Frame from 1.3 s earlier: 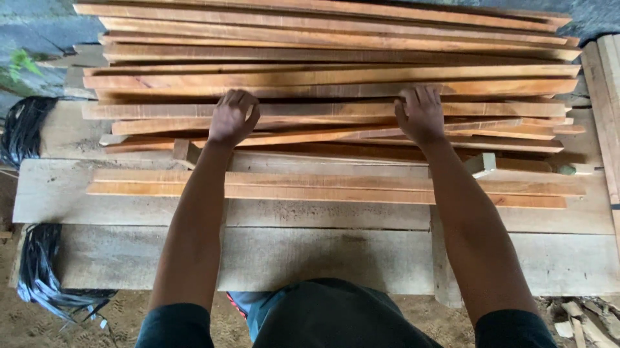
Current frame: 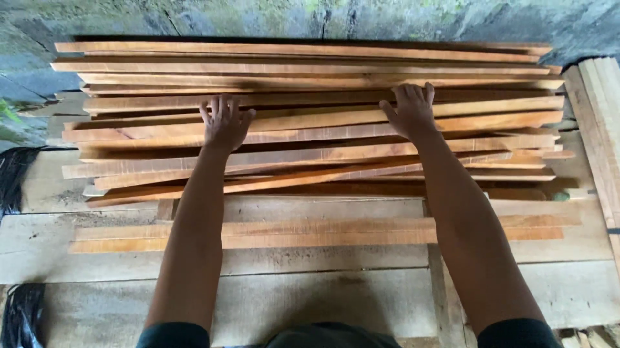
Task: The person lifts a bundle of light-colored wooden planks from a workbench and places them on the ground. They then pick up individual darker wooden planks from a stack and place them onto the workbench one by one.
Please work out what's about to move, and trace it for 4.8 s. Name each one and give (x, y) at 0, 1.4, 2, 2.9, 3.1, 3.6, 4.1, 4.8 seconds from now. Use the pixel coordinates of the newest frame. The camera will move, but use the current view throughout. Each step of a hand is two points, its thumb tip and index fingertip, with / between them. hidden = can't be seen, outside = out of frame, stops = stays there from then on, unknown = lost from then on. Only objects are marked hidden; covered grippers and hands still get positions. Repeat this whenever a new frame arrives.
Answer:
pair of long wooden planks: (315, 85) (318, 82) (315, 86) (313, 88) (314, 91) (326, 121) (331, 217) (324, 241)
left hand: (251, 114)/(237, 100) (250, 99)/(238, 78) (249, 98)/(231, 63) (255, 98)/(240, 80) (251, 99)/(239, 86) (245, 126)/(225, 112) (252, 219)/(229, 199) (258, 255)/(246, 239)
right hand: (381, 106)/(393, 91) (377, 92)/(394, 75) (379, 92)/(397, 67) (377, 88)/(396, 70) (380, 93)/(399, 78) (398, 125)/(424, 106) (408, 215)/(428, 194) (393, 248)/(402, 235)

